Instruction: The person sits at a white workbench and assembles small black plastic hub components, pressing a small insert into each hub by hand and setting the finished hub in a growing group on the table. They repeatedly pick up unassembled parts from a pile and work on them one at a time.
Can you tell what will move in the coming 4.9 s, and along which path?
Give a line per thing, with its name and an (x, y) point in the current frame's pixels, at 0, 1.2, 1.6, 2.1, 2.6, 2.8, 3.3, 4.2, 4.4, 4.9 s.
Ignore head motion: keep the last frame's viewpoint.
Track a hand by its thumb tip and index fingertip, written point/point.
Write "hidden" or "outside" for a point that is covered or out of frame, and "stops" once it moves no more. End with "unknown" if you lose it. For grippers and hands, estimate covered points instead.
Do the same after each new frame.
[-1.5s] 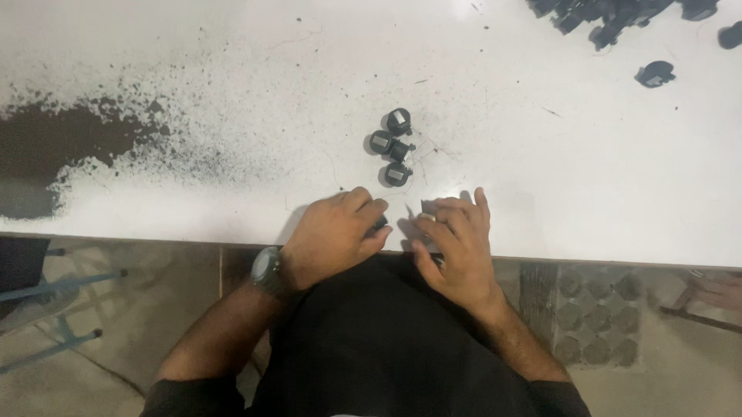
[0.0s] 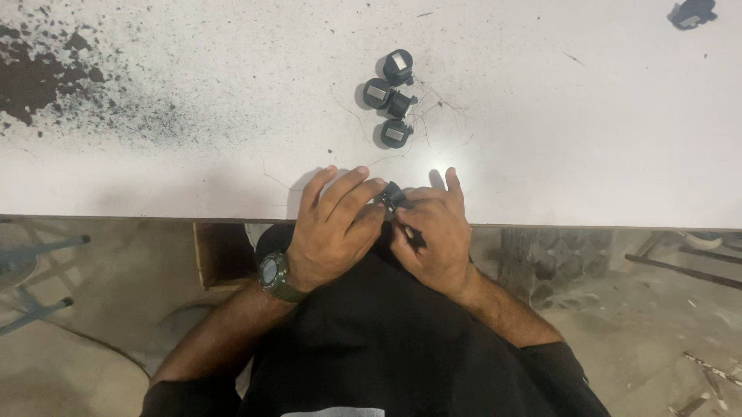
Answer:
small black plastic spool hub: (392, 196) (385, 189) (390, 186) (389, 190) (388, 198) (389, 198) (396, 200) (498, 115) stops
small black plastic spool hub: (395, 133) (395, 133) (395, 133) (395, 133) (395, 133) (395, 133) (395, 133) (374, 193) (383, 193) (395, 187)
small blade with taped handle: (409, 231) (398, 225) (423, 168) (412, 171) (409, 175) (411, 174) (406, 231) (425, 161) (408, 165) (424, 168)
left hand: (380, 213)/(378, 210) (370, 208)/(371, 198) (362, 195)/(392, 157) (363, 200)/(371, 186) (376, 201)/(371, 193) (370, 203)/(365, 200) (383, 212)/(375, 205) (365, 196)/(391, 177) (364, 190)/(378, 158) (382, 209)/(384, 195)
right hand: (398, 222)/(404, 215) (392, 213)/(390, 212) (399, 208)/(408, 185) (388, 210)/(402, 185) (389, 218)/(398, 190) (394, 218)/(401, 191) (398, 227)/(405, 218) (404, 215)/(410, 175) (386, 208)/(396, 181) (393, 203)/(412, 187)

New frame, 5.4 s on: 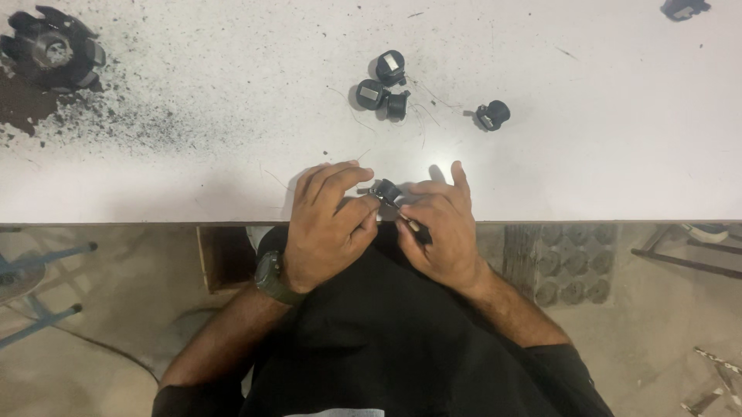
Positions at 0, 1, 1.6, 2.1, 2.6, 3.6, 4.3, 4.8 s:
small black plastic spool hub: (386, 192) (385, 193) (380, 194) (382, 191) (383, 198) (388, 204) (472, 123) (472, 123)
small black plastic spool hub: (397, 105) (397, 105) (397, 105) (397, 105) (397, 105) (397, 105) (397, 105) (380, 182)
small blade with taped handle: (407, 219) (403, 225) (398, 230) (417, 173) (409, 178) (398, 227) (472, 172) (422, 159)
left hand: (372, 210)/(372, 204) (370, 208)/(369, 205) (367, 211)/(371, 204) (369, 211)/(353, 186) (358, 207)/(355, 202) (370, 211)/(360, 210) (411, 140)/(374, 114) (364, 197)/(371, 171)
right hand: (402, 219)/(408, 208) (395, 220)/(398, 216) (391, 218)/(391, 220) (401, 211)/(403, 186) (384, 214)/(396, 191) (391, 229)/(398, 218) (466, 180)/(472, 171) (398, 207)/(406, 171)

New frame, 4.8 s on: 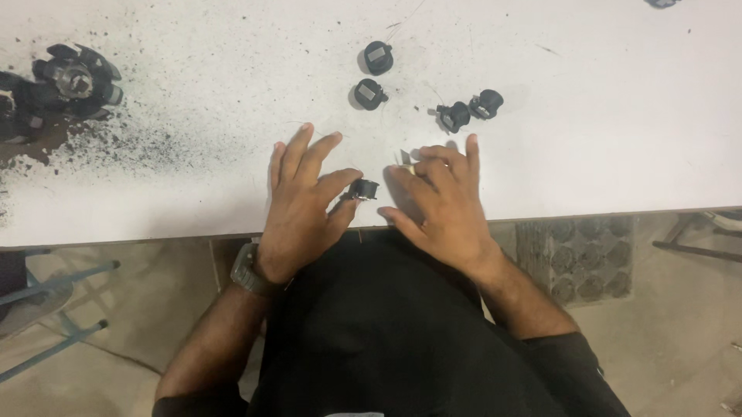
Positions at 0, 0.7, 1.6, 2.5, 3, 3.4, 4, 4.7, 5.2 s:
small black plastic spool hub: (364, 189) (379, 199) (377, 203) (376, 200) (373, 204) (374, 201) (374, 206) (381, 209) (387, 203)
small blade with taped handle: (408, 163) (404, 182) (393, 231) (395, 234) (402, 205) (407, 182) (396, 186) (392, 233) (399, 234)
left hand: (354, 204)/(358, 178) (360, 217)/(359, 209) (366, 220)/(361, 216) (365, 215)/(362, 209) (362, 216)/(364, 213) (358, 216)/(348, 191) (361, 221)/(361, 217) (365, 217)/(357, 214) (374, 218)/(364, 212)
right hand: (388, 212)/(393, 176) (381, 216)/(395, 196) (389, 232)/(393, 220) (389, 228)/(390, 224) (383, 222)/(382, 225) (392, 222)/(392, 196) (378, 224)/(385, 198) (387, 236)/(389, 224) (393, 226)/(392, 217)

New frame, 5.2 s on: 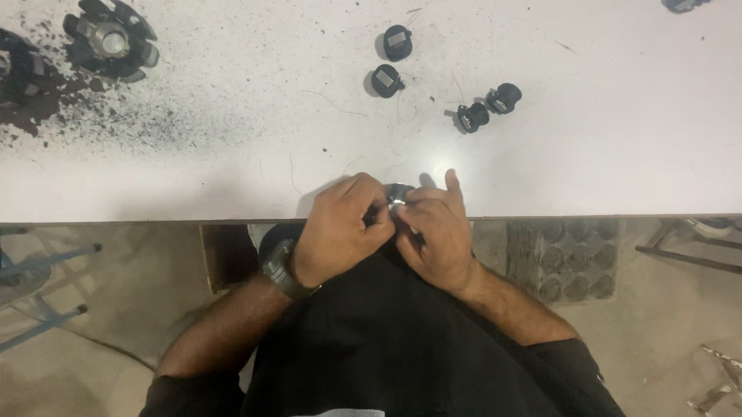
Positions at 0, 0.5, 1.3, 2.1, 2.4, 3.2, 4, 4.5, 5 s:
small black plastic spool hub: (398, 196) (464, 121) stops
small black plastic spool hub: (386, 80) (379, 143) (389, 192) (386, 194) (385, 192) (383, 191) (386, 191) (386, 204) (387, 198)
small blade with taped handle: (408, 228) (462, 161) (419, 177) (403, 228) (402, 224) hidden (414, 170) (403, 183) (412, 178)
left hand: (384, 211)/(374, 204) (383, 151)/(393, 130) (375, 209)/(378, 195) (371, 208)/(371, 202) (370, 208)/(369, 202) (370, 207)/(369, 202) (365, 200)/(364, 191) (376, 202)/(374, 195) (365, 203)/(359, 198)
right hand: (401, 219)/(403, 210) (447, 188)/(445, 170) (392, 211)/(408, 192) (396, 222)/(397, 215) (393, 219)/(398, 212) (391, 221)/(390, 217) (389, 207)/(400, 179) (386, 216)/(394, 194) (392, 215)/(398, 190)

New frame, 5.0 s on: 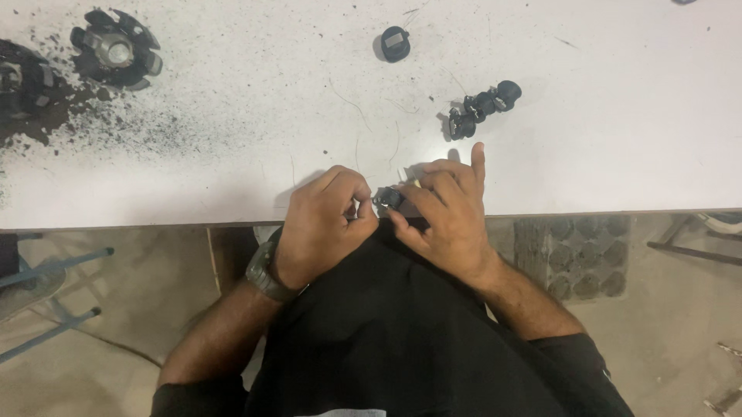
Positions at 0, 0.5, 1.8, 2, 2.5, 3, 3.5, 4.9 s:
small black plastic spool hub: (388, 198) (390, 200) (471, 138) stops
small black plastic spool hub: (394, 44) (394, 44) (380, 199) (382, 200) (389, 200) (386, 200) (389, 200) (379, 195)
small blade with taped handle: (414, 177) (404, 224) (404, 162) (405, 172) (413, 180) (408, 231) (409, 235) (413, 203)
left hand: (367, 203)/(360, 198) (377, 213)/(367, 210) (372, 201)/(393, 178) (353, 193)/(390, 175) (375, 214)/(375, 204) (378, 220)/(373, 212) (380, 215)/(381, 213) (370, 211)/(363, 195)
right hand: (395, 215)/(399, 190) (398, 225)/(404, 214) (388, 210)/(394, 175) (384, 213)/(400, 187) (389, 213)/(407, 194) (400, 227)/(404, 219) (395, 226)/(400, 223) (410, 211)/(399, 208)

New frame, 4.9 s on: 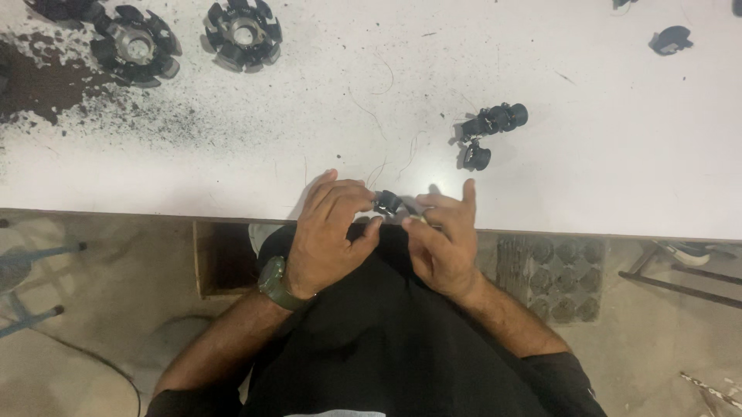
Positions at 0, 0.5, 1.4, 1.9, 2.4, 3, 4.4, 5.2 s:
small blade with taped handle: (416, 214) (408, 188) (406, 240) (406, 244) (566, 184) (474, 150) (405, 196) (401, 197)
round black multi-pole stator core: (242, 35) (242, 35) (242, 35) (242, 35) (242, 35) (242, 35) (366, 184) (368, 186)
left hand: (374, 218)/(370, 202) (369, 218)/(368, 211) (372, 219)/(367, 213) (377, 222)/(372, 216) (520, 171)/(543, 121) (355, 298)/(372, 236) (365, 188)/(363, 177) (369, 186)/(365, 181)
right hand: (412, 222)/(403, 217) (385, 224)/(395, 199) (396, 235)/(401, 224) (397, 232)/(397, 225) (560, 197)/(599, 186) (475, 155)/(472, 143) (394, 195)/(405, 182) (393, 197)/(398, 183)

